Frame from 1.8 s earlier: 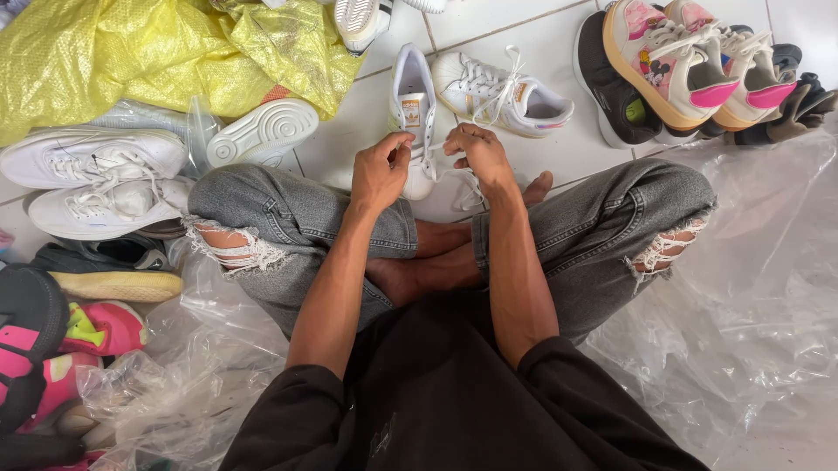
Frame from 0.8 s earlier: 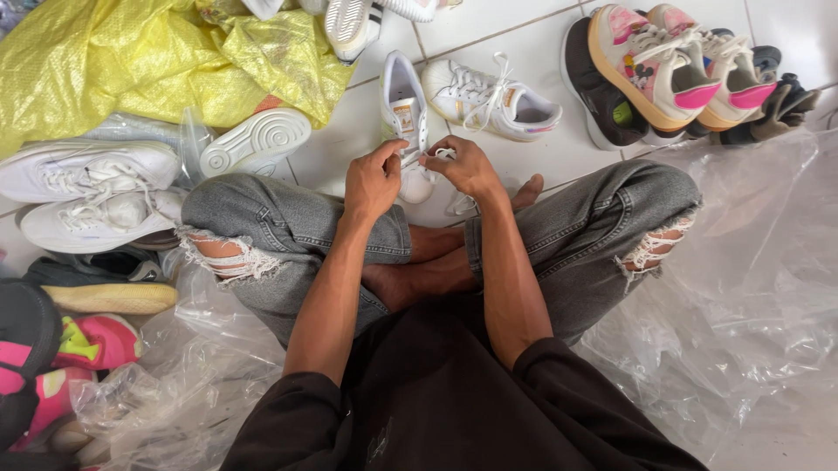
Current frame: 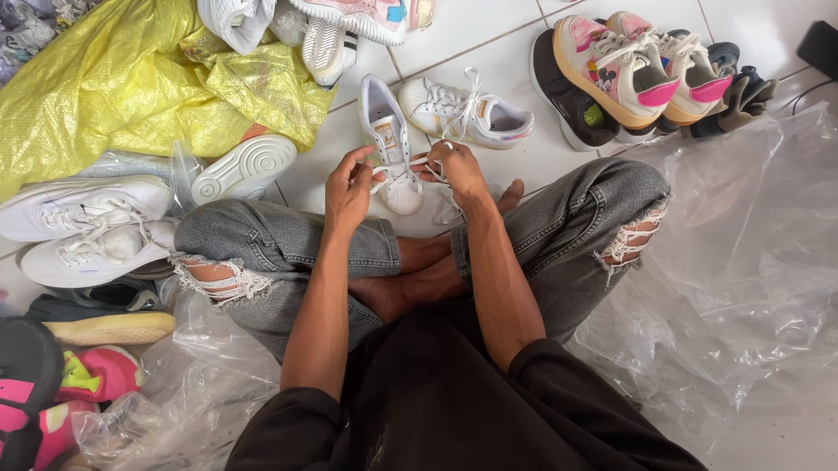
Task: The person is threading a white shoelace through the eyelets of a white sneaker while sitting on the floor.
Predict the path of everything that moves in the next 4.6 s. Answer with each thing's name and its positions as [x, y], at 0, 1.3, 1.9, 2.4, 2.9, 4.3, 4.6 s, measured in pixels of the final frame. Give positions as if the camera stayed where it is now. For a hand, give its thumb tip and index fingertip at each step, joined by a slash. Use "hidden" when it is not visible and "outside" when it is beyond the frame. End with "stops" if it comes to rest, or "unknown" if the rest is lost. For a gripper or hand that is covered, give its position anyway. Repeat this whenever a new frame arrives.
white shoelace: [406, 165] [413, 162] [415, 172] [412, 171] [419, 168] stops
left hand: [368, 165]/[375, 150] [376, 171]/[387, 160] [392, 187]/[399, 170] [384, 184]/[402, 168] [379, 182]/[399, 165] [374, 178]/[388, 170] [379, 181]/[396, 169]
right hand: [428, 154]/[430, 161] [453, 136]/[453, 146] [431, 139]/[431, 148] [417, 171]/[427, 178] [421, 168]/[427, 178] [432, 156]/[431, 161] [445, 146]/[444, 153]

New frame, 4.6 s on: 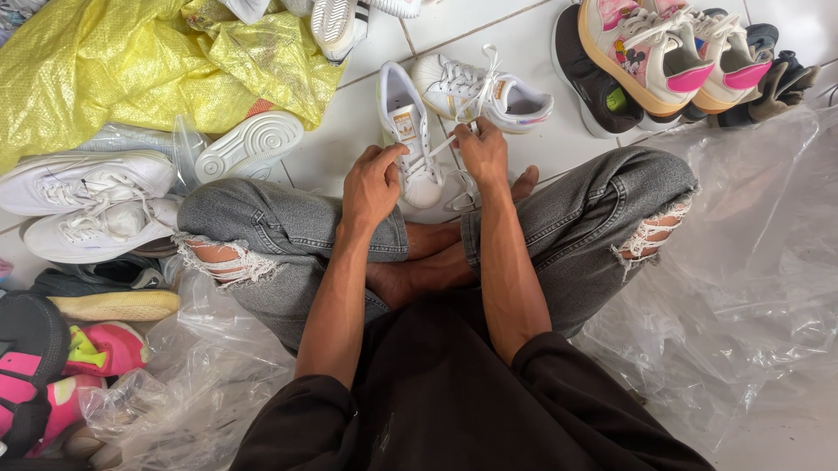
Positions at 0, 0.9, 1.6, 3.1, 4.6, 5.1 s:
white shoelace: [435, 150] [424, 159] [421, 172] [394, 158] [422, 158] [416, 153]
left hand: [389, 164]/[407, 151] [399, 163]/[411, 150] [410, 160]/[418, 151] [381, 147]/[391, 139] [436, 187]/[437, 193] [390, 157]/[395, 145]
right hand: [459, 129]/[457, 137] [431, 169]/[431, 156] [425, 155]/[411, 141] [408, 167]/[410, 163] [414, 147]/[413, 133] [426, 147]/[421, 140]

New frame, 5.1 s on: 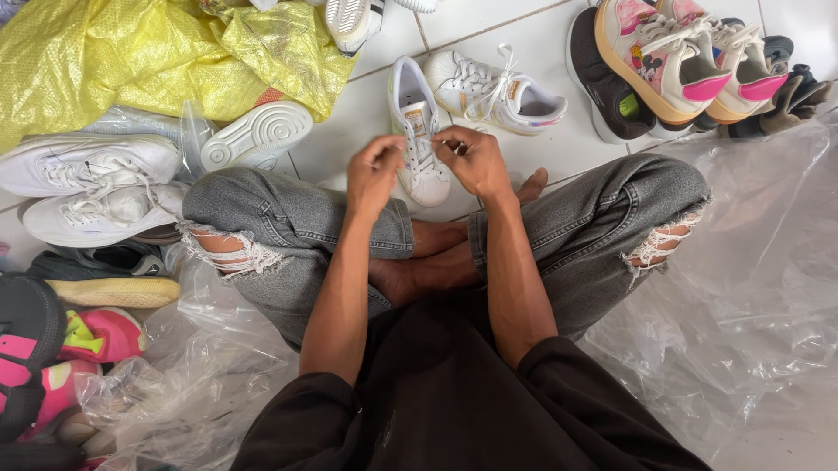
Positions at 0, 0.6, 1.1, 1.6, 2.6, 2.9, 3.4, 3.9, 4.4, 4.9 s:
white shoelace: [424, 149] [417, 157] [417, 158] [416, 159] [412, 157] [414, 161] [410, 160] [401, 160] stops
left hand: [398, 151]/[404, 140] [411, 140]/[398, 141] [405, 142]/[400, 143] [406, 143]/[401, 143] [408, 146]/[404, 147] [406, 160]/[407, 158] [396, 156]/[399, 157] [377, 143]/[383, 144] [409, 162]/[405, 160] [385, 146]/[399, 165]
right hand: [435, 144]/[431, 136] [428, 157]/[422, 156] [433, 158]/[425, 158] [431, 157]/[421, 158] [422, 158]/[410, 159] stops

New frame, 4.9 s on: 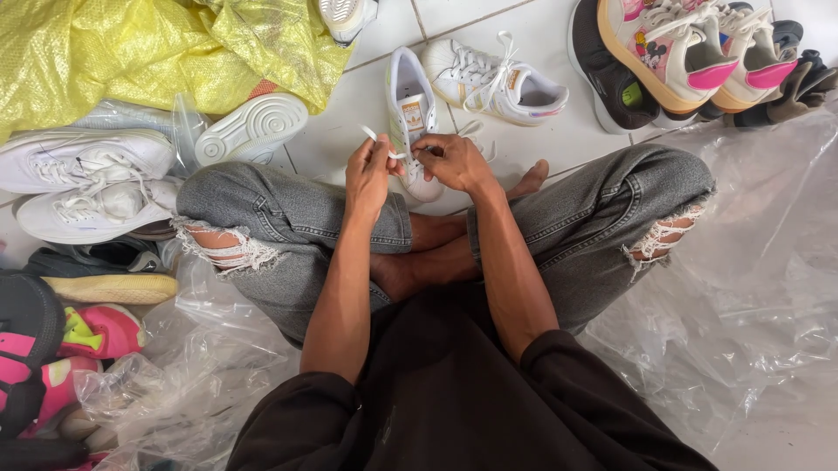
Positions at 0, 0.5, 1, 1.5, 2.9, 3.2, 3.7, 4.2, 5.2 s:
left hand: [382, 139]/[397, 158] [347, 129]/[367, 156] [403, 155]/[399, 153] [397, 145]/[397, 142] [404, 157]/[400, 153] [394, 150]/[395, 148] [388, 145]/[381, 145] [379, 143]/[381, 147] [378, 146]/[382, 151]
right hand: [421, 155]/[409, 154] [422, 155]/[410, 153] [421, 150]/[410, 152] [428, 140]/[418, 151] [438, 125]/[431, 131] [438, 131]/[429, 135] [433, 137]/[429, 150] [435, 131]/[436, 155] [431, 159]/[437, 149]

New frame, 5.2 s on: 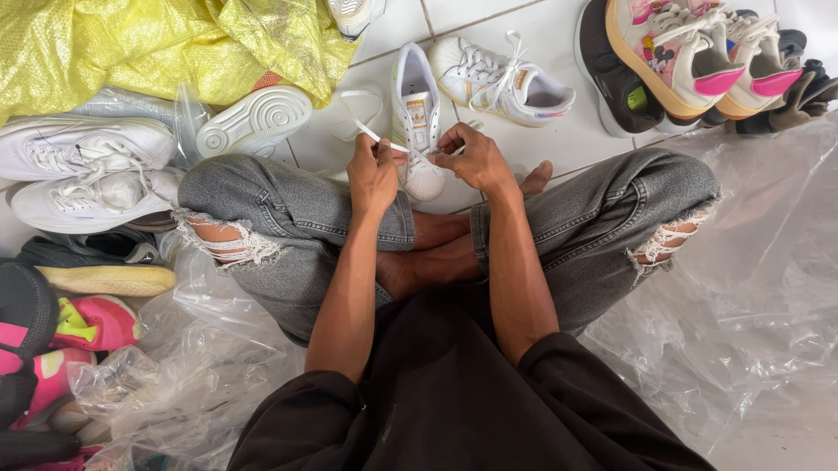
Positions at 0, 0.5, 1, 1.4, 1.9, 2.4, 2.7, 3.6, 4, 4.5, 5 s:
left hand: [383, 143]/[387, 148] [369, 136]/[375, 136] [361, 131]/[369, 129] [393, 144]/[393, 141] [388, 142]/[393, 141] [389, 142]/[393, 139] [390, 139]/[394, 138] [391, 139]/[397, 138] [388, 140]/[400, 145] [388, 140]/[399, 146] [382, 133]/[395, 143]
right hand: [436, 158]/[442, 147] [440, 155]/[442, 148] [440, 157]/[441, 149] [446, 151]/[444, 149] [449, 148]/[449, 146] [447, 153]/[448, 148] [441, 152]/[442, 142] [486, 106]/[495, 86] [488, 108]/[504, 81] [490, 112]/[497, 89] [431, 108]/[433, 87]

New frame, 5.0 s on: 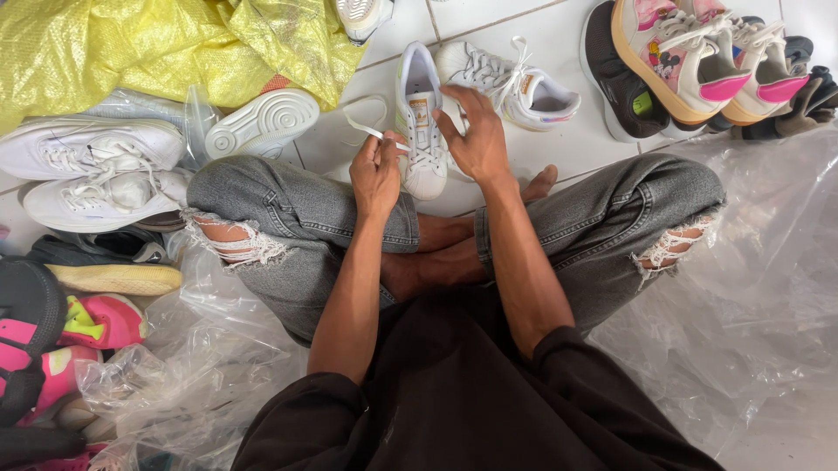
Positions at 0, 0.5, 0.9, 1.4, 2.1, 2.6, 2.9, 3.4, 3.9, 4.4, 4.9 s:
left hand: [388, 136]/[400, 146] [382, 133]/[399, 142] [382, 132]/[401, 134] [381, 133]/[395, 125] [384, 133]/[390, 117] [383, 132]/[389, 118] [384, 132]/[389, 118] [382, 132]/[389, 118] [384, 133]/[390, 119] [384, 132]/[391, 118] [386, 133]/[395, 112]
right hand: [437, 112]/[439, 91] [423, 107]/[415, 88] [431, 111]/[417, 101] [426, 113]/[415, 106] [412, 120]/[409, 104] [409, 115]/[413, 90] [409, 117]/[409, 95] [436, 99]/[440, 91] [436, 104]/[440, 93] [437, 102]/[439, 91] [403, 156]/[405, 142]

